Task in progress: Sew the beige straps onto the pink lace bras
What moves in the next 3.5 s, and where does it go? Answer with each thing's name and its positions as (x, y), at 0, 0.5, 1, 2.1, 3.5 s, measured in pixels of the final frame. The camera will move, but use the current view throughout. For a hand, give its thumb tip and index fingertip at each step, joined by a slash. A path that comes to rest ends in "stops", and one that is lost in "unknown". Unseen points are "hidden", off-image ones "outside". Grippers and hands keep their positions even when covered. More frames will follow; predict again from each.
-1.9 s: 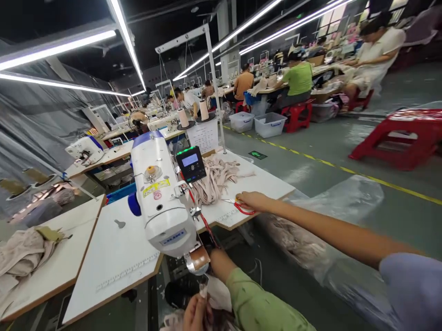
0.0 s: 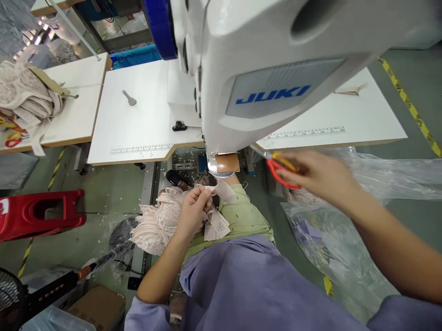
red and yellow scissors: (279, 166) (305, 101) stops
pink lace bra: (216, 211) (223, 196) (232, 203) (204, 175) (204, 172)
left hand: (209, 189)/(213, 196) (218, 198)/(216, 191) unknown
right hand: (279, 172)/(274, 159) (245, 181)/(244, 183) (249, 171)/(244, 182) (228, 133)/(230, 139) (237, 134)/(233, 130)

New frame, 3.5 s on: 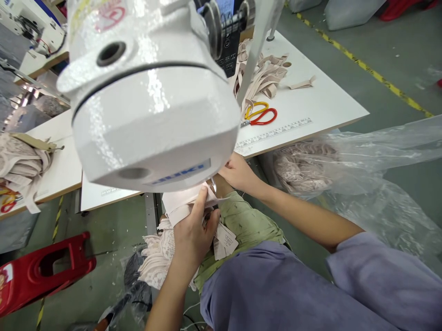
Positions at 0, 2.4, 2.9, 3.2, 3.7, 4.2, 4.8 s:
pink lace bra: (188, 204) (275, 241) (265, 229) (259, 222) (250, 213) (262, 225) (218, 209)
beige strap: hidden hidden (246, 89) (259, 94) (278, 99) (237, 188) (250, 131)
left hand: (213, 210)/(202, 188) (241, 215)/(244, 217) unknown
right hand: (207, 162)/(204, 157) (263, 214)/(267, 214) (241, 76)/(248, 84) (261, 61)/(257, 81) outside/(270, 6) (245, 200)/(228, 179) (209, 168)/(214, 169)

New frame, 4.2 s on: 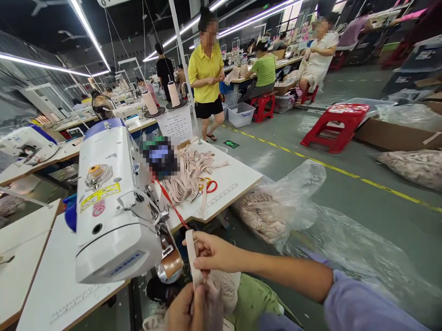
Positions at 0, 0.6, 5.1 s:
pink lace bra: (221, 294) (187, 288) (186, 287)
beige strap: (193, 259) (194, 211) hidden
left hand: (202, 283)/(208, 291) (171, 287)/(170, 269) (165, 278)/(170, 269)
right hand: (194, 270)/(185, 253) (174, 245)/(179, 245) unknown

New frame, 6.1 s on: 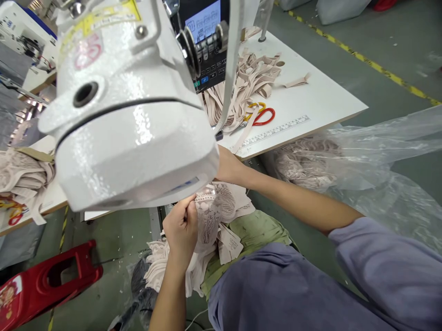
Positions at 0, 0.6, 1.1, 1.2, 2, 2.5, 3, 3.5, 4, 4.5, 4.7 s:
pink lace bra: (218, 211) (217, 212) (278, 246) (287, 259) (230, 231) (234, 233) (231, 239) (235, 228) (232, 228) stops
beige strap: (242, 138) (244, 137) (282, 164) (304, 166) (221, 219) (222, 236) (221, 220) (211, 232) (210, 230) stops
left hand: (190, 204)/(195, 195) (188, 205)/(187, 199) (293, 279)/(293, 285) (298, 308)/(297, 313) (207, 232)/(212, 223) (220, 237)/(220, 243) (211, 238)/(216, 227) (209, 245)/(216, 243) (205, 240)/(210, 244) (201, 235)/(205, 242) (208, 236)/(207, 240)
right hand: (200, 165)/(197, 165) (203, 166)/(202, 164) (288, 168)/(294, 168) (326, 150)/(345, 153) (229, 229)/(229, 227) (226, 240)/(222, 237) (229, 225)/(227, 225) (226, 252)/(225, 259) (221, 246)/(222, 248) (216, 241)/(219, 245) (217, 240)/(221, 251)

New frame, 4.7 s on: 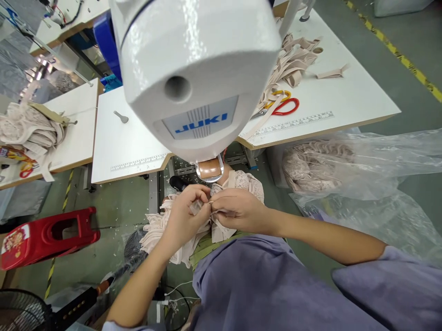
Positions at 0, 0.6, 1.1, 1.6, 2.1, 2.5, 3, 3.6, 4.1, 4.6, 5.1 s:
pink lace bra: (233, 200) (233, 200) (229, 213) (229, 206) (229, 204) (229, 190) (222, 189) (226, 181) stops
beige strap: (210, 200) (212, 210) (217, 195) (221, 196) (220, 178) (215, 167) (215, 164) hidden hidden hidden hidden
left hand: (209, 205)/(208, 207) (207, 207)/(209, 209) (212, 207)/(216, 205) (213, 202)/(216, 196) (210, 186)/(210, 186) (194, 183)/(208, 174) (192, 180)/(207, 173) (203, 178)/(207, 169) (203, 176)/(206, 171) (201, 177)/(205, 171) (197, 178)/(202, 169)
right hand: (218, 209)/(220, 219) (218, 214)/(215, 219) (220, 193)/(220, 198) (225, 203)/(221, 206) (218, 179)/(218, 183) (218, 167)/(232, 168) (220, 169)/(214, 168) (224, 162)/(213, 155) (222, 156)/(212, 153) stops

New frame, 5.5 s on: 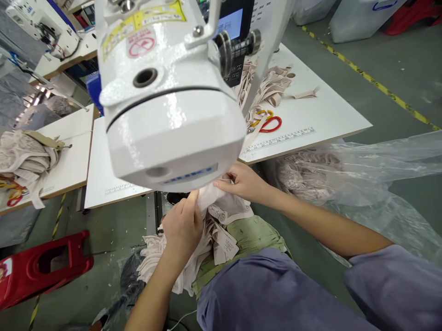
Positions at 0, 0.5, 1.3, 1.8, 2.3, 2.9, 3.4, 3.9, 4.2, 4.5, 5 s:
red and yellow scissors: (266, 122) (266, 122) (266, 122) (266, 122) (266, 122) (319, 113) (249, 236) (236, 237) (238, 239) (228, 236) (252, 224)
pink lace bra: (221, 202) (236, 238) (215, 238) (229, 236) (245, 228) (244, 231) (226, 237) (223, 236) (221, 240) (221, 242) (226, 234)
beige strap: hidden (224, 248) (194, 227) (203, 217) (207, 209) (205, 210) (208, 219) (206, 216) (200, 213) (203, 216) (193, 208)
left hand: (192, 205)/(195, 192) (214, 237)/(219, 239) (190, 224)/(195, 225) (199, 220)/(206, 220) (214, 218)/(213, 228) (211, 217)/(213, 222) (205, 219)/(212, 218) (202, 223)/(209, 230) (203, 219)/(208, 229) (203, 220)/(208, 228) (197, 219)/(201, 218)
right hand: (215, 182)/(208, 174) (231, 265)/(250, 270) (201, 236)/(200, 236) (205, 222)/(201, 221) (270, 120)/(259, 112) (313, 118)/(314, 101) (258, 242)/(247, 227) (243, 234)/(232, 225) (246, 245)/(237, 227) (236, 239)/(225, 225) (256, 221)/(246, 210)

